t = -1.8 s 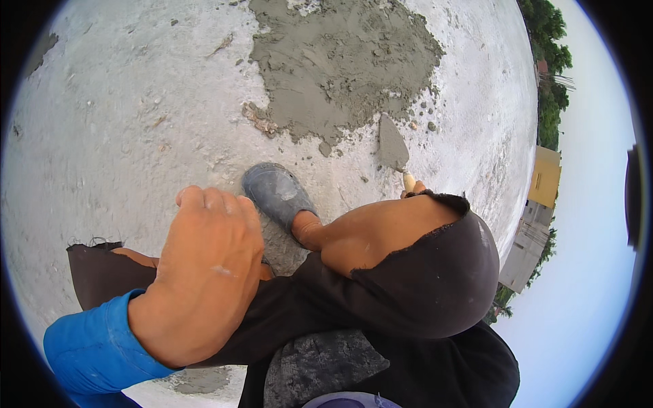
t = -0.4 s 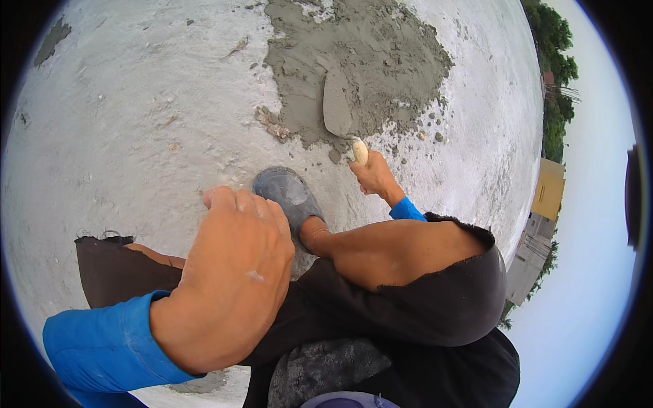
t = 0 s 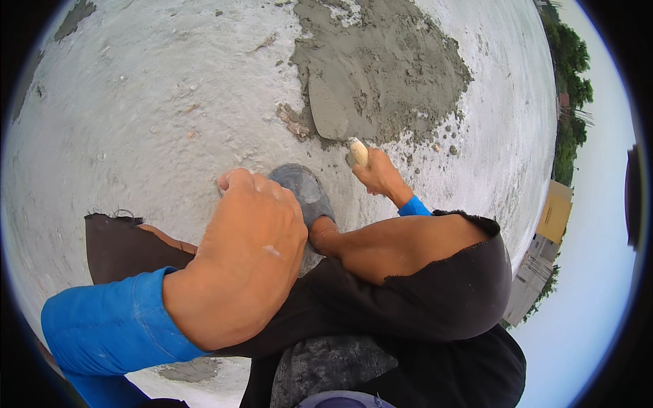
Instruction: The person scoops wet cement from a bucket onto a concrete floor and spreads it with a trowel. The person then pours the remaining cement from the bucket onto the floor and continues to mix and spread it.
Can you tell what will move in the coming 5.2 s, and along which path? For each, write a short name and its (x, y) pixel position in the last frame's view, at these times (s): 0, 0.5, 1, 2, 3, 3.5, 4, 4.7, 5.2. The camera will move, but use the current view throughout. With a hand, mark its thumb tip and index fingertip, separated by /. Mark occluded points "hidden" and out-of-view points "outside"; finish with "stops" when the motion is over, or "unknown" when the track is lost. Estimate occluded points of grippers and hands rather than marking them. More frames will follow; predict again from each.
pointed trowel with wooden handle: (335, 123) (316, 133) (434, 117) (434, 96) (426, 126) (411, 140) (411, 129) (421, 160) (435, 161)
left hand: (272, 248)/(258, 219) (259, 233)/(259, 212) (252, 241)/(248, 206) (270, 216)/(271, 181) (264, 231)/(274, 191) (267, 234)/(279, 197) (264, 238)/(275, 198) (261, 241)/(271, 202) (257, 242)/(264, 203)
right hand: (360, 167)/(367, 166) (357, 163)/(363, 157) (436, 147)/(441, 148) (439, 127)/(445, 128) (440, 161)/(446, 156) (427, 178)/(432, 171) (430, 166)/(435, 159) (419, 196)/(427, 194) (429, 191)/(438, 190)

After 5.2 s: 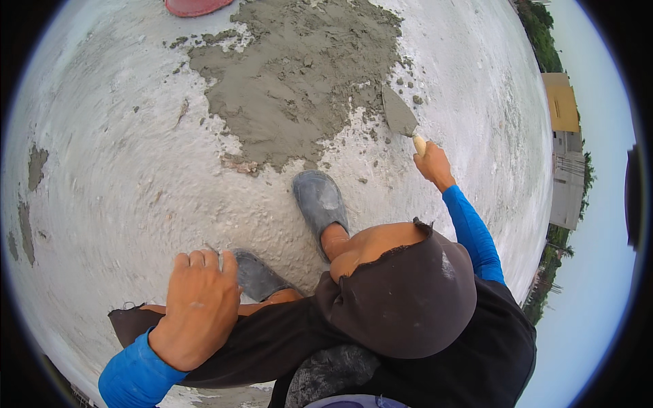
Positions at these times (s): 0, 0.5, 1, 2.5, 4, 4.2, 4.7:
pointed trowel with wooden handle: (403, 120) (319, 78) (299, 42) (329, 10) (320, 41) (286, 87) (237, 106)
left hand: (235, 289)/(227, 256) (242, 281)/(232, 250) (239, 274)/(228, 244) (232, 258)/(218, 238) (245, 262)/(235, 238) (248, 261)/(238, 243) (261, 258)/(252, 237)
right hand: (412, 153)/(421, 148) (345, 112)/(355, 103) (310, 81)/(322, 73) (349, 35)/(354, 34) (347, 75)/(350, 76) (328, 105)/(332, 101) (279, 108)/(283, 99)

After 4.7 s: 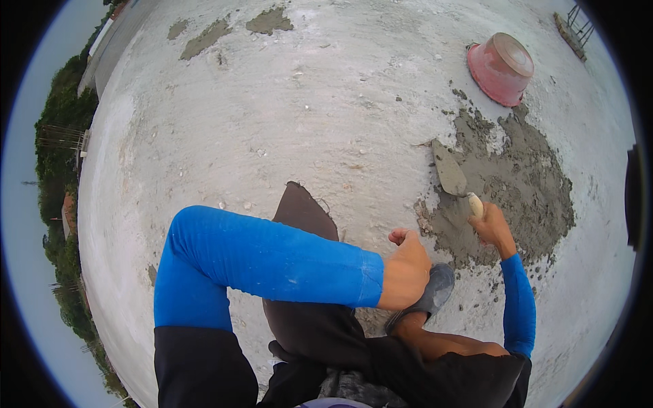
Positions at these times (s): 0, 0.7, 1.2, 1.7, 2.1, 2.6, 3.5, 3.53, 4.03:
pointed trowel with wooden handle: (454, 180) (532, 191) (490, 159) (538, 268) (503, 284) (483, 210) (461, 171) (474, 158) (460, 169)
left hand: (388, 286)/(395, 269) (374, 279)/(382, 271) (376, 282)/(390, 261) (367, 285)/(382, 266) (375, 279)/(389, 259) (395, 259)/(395, 239) (400, 232)/(396, 221) (401, 233)/(396, 221) (399, 213)/(397, 209)
right hand: (474, 211)/(480, 208) (519, 220)/(519, 227) (495, 200)/(500, 199) (519, 287)/(516, 294) (483, 312)/(481, 318) (472, 246)/(476, 251) (478, 208)/(488, 205) (485, 200)/(495, 199) (474, 208)/(481, 202)

